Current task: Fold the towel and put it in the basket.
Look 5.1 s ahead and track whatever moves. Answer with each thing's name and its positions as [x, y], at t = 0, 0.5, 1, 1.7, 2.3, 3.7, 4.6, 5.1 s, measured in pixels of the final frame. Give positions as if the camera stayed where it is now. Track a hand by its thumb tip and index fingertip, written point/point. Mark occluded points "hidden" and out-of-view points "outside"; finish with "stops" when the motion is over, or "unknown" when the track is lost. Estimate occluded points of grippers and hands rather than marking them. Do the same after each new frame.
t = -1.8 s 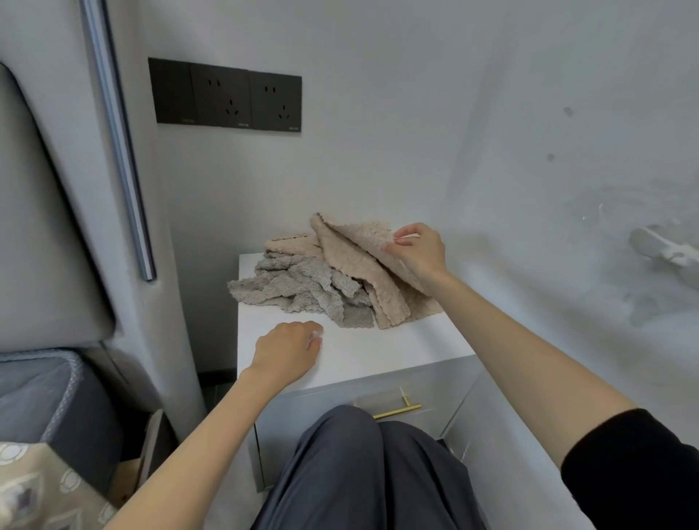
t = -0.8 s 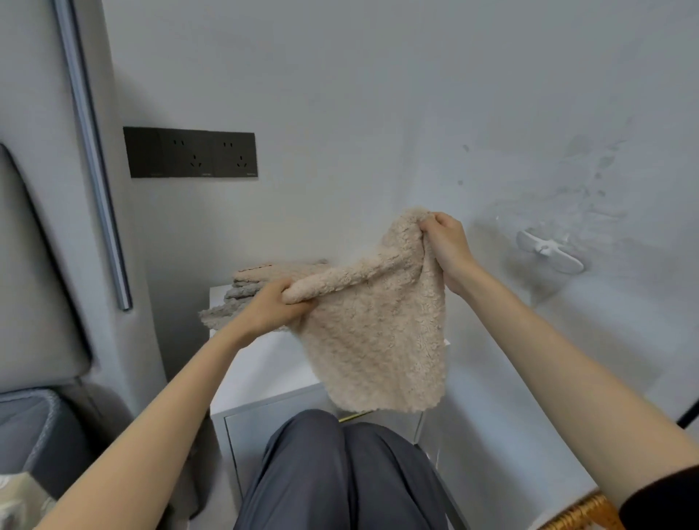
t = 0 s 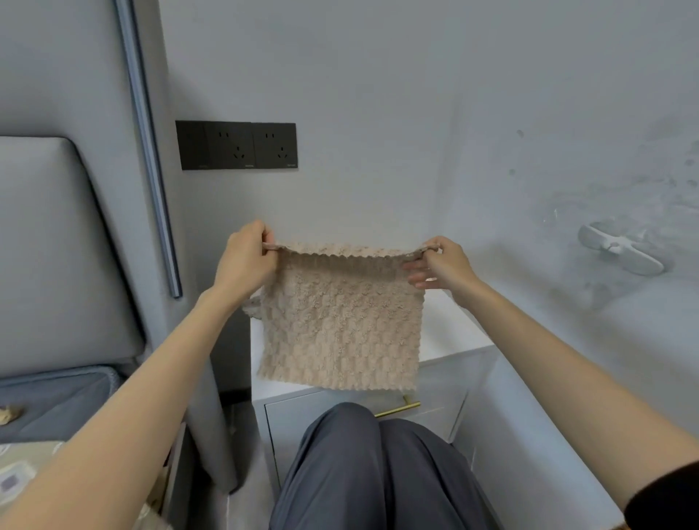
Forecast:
beige textured towel: [343, 311] [336, 309] [336, 336] [337, 340] [343, 350] [329, 316] [332, 316] [334, 311]
left hand: [266, 250]/[268, 248] [260, 281]/[274, 277] [254, 355]/[274, 356] [267, 345]/[271, 344] [298, 345]/[284, 320] [318, 348]/[316, 348] [306, 350]/[300, 349] [321, 351]/[321, 352]
right hand: [428, 257]/[417, 251] [400, 287]/[401, 292] [407, 343]/[404, 340] [399, 346]/[416, 327] [411, 355]/[414, 342] [349, 295]/[343, 288] [362, 361]/[359, 359] [364, 339]/[384, 352]

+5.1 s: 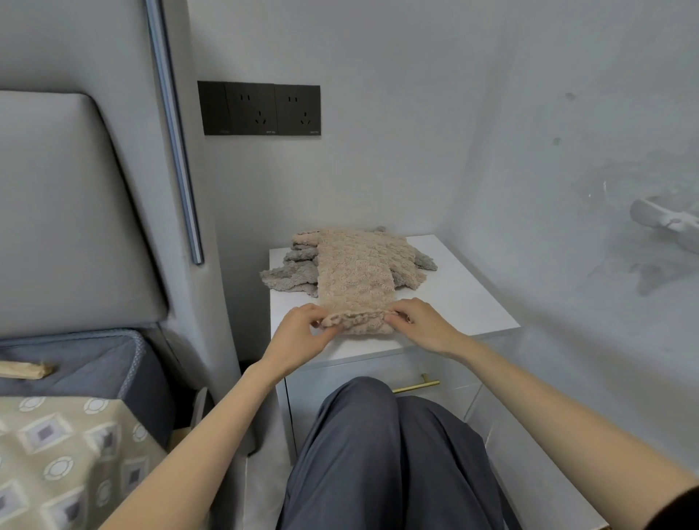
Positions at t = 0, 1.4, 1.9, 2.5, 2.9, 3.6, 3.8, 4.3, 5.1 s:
beige textured towel: [356, 284] [354, 294] [354, 292] [359, 305] [357, 303] [358, 305] [356, 305] [359, 305] [361, 318]
left hand: [341, 324]/[341, 326] [329, 319]/[324, 319] [332, 335]/[336, 316] [333, 326]/[323, 340] [328, 328]/[319, 344] [325, 325]/[315, 331] [337, 321]/[342, 319] [335, 334]/[336, 321] [333, 322]/[315, 346]
right hand: [386, 315]/[406, 328] [380, 343]/[368, 325] [389, 332]/[374, 318] [392, 323]/[409, 335] [390, 318]/[388, 310] [391, 351]/[382, 329] [397, 340]/[376, 316] [395, 332]/[387, 320] [390, 319]/[404, 325]

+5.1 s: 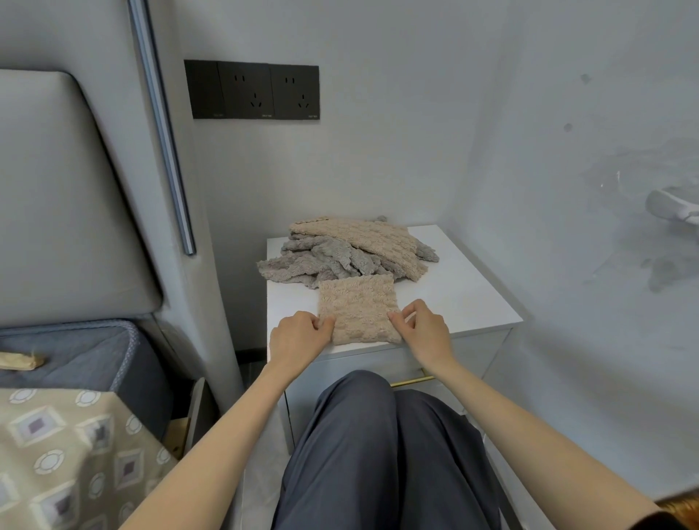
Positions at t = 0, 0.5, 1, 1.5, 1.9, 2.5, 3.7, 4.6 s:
beige textured towel: [359, 311] [357, 305] [356, 310] [360, 310] [362, 320] [359, 323] [390, 328] outside
left hand: [331, 315]/[312, 339] [330, 313]/[312, 336] [330, 310]/[322, 302] [333, 330]/[338, 305] [331, 316]/[315, 331] [330, 308]/[315, 331] [377, 297]/[369, 298] [624, 481]/[599, 459]
right hand: [390, 312]/[404, 319] [355, 339]/[340, 312] [388, 335]/[374, 310] [395, 330]/[388, 305] [401, 320]/[408, 334] [389, 314]/[375, 288] [398, 314]/[407, 332] [624, 516]/[626, 519]

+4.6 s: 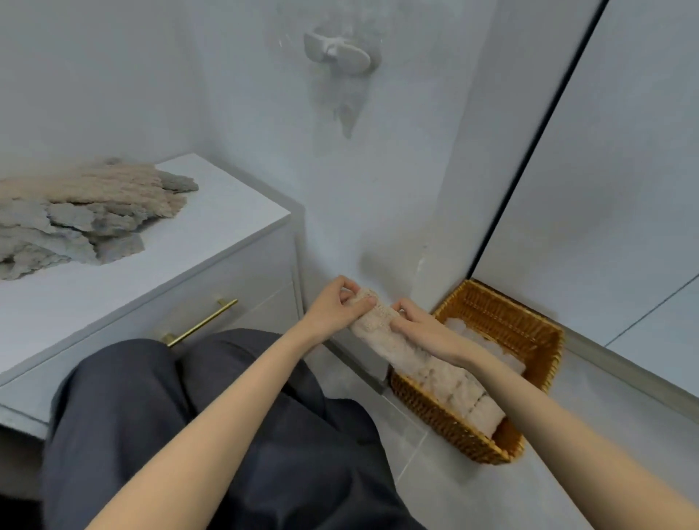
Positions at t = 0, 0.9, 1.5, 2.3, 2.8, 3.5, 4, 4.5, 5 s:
beige textured towel: [384, 333] [475, 386] [465, 392] [461, 383] [455, 391] hidden hidden hidden hidden
beige textured towel: [98, 186] [98, 186] [98, 186] [98, 186] [98, 186] [98, 186] [98, 186] [119, 197] [134, 160]
left hand: [376, 297]/[363, 293] [390, 348]/[395, 342] [389, 345]/[394, 339] [386, 342]/[391, 336] [365, 315]/[371, 307] [119, 233]/[131, 220] [24, 301]/[38, 287] [27, 293]/[34, 283] [30, 285]/[36, 275]
right hand: [387, 322]/[389, 323] [483, 383]/[487, 391] [464, 405]/[465, 404] [459, 386]/[458, 378] [411, 352]/[402, 346] [247, 211]/[229, 202] [129, 200]/[119, 189] [123, 194]/[150, 185] [58, 84]/[56, 93]

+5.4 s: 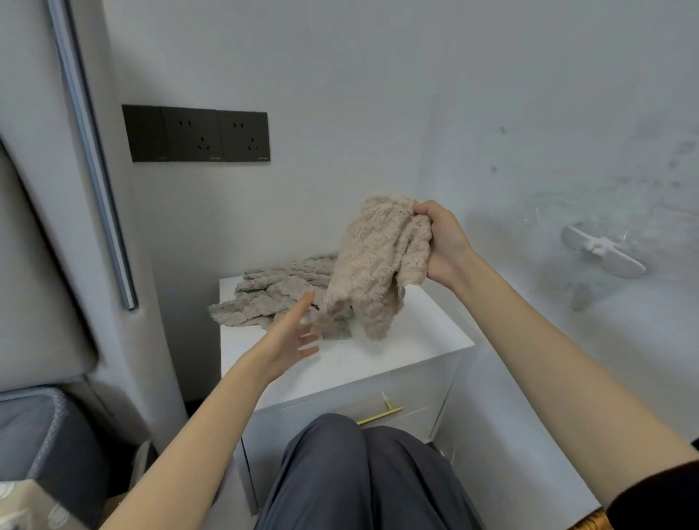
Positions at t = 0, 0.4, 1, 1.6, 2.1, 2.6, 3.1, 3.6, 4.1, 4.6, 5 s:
beige textured towel: [377, 262] [359, 303] [343, 335] [344, 302] [346, 315] [343, 318] [340, 302] [335, 351] [337, 350] [337, 346] [338, 342]
left hand: [314, 291]/[317, 307] [293, 305]/[292, 303] [292, 351]/[264, 315] [262, 278]/[267, 268] [282, 309]/[274, 283] [271, 307]/[267, 290] [262, 287]/[266, 285] [264, 313]/[262, 314] [262, 322]/[255, 315] [271, 331]/[260, 345] [268, 323]/[261, 329]
right hand: [408, 212]/[386, 213] [436, 259]/[419, 257] [412, 330]/[424, 315] [431, 295]/[431, 278] [433, 322]/[431, 296] [432, 316]/[433, 296] [439, 298]/[437, 292] [409, 311]/[412, 310] [411, 318]/[410, 310] [407, 337]/[423, 344] [410, 328]/[420, 336]

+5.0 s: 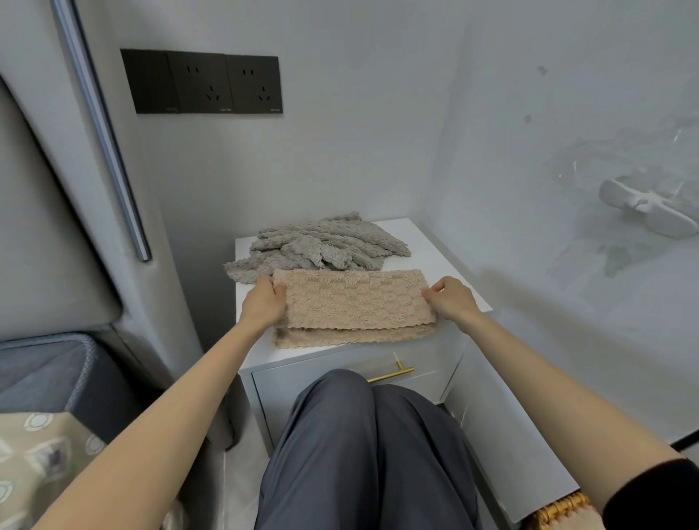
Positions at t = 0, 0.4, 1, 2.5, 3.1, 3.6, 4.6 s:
beige textured towel: [354, 306] [355, 306] [351, 310] [352, 310] [362, 309] [411, 295] [417, 280]
left hand: [281, 281]/[275, 287] [280, 278]/[274, 285] [278, 289]/[274, 293] [324, 308]/[305, 282] [326, 293]/[319, 269] [372, 309]/[354, 300] [389, 309]/[389, 315]
right hand: [425, 291]/[435, 299] [430, 283]/[437, 292] [428, 300]/[434, 308] [392, 307]/[403, 286] [402, 305]/[418, 296] [470, 247]/[462, 244] [426, 347]/[419, 304]

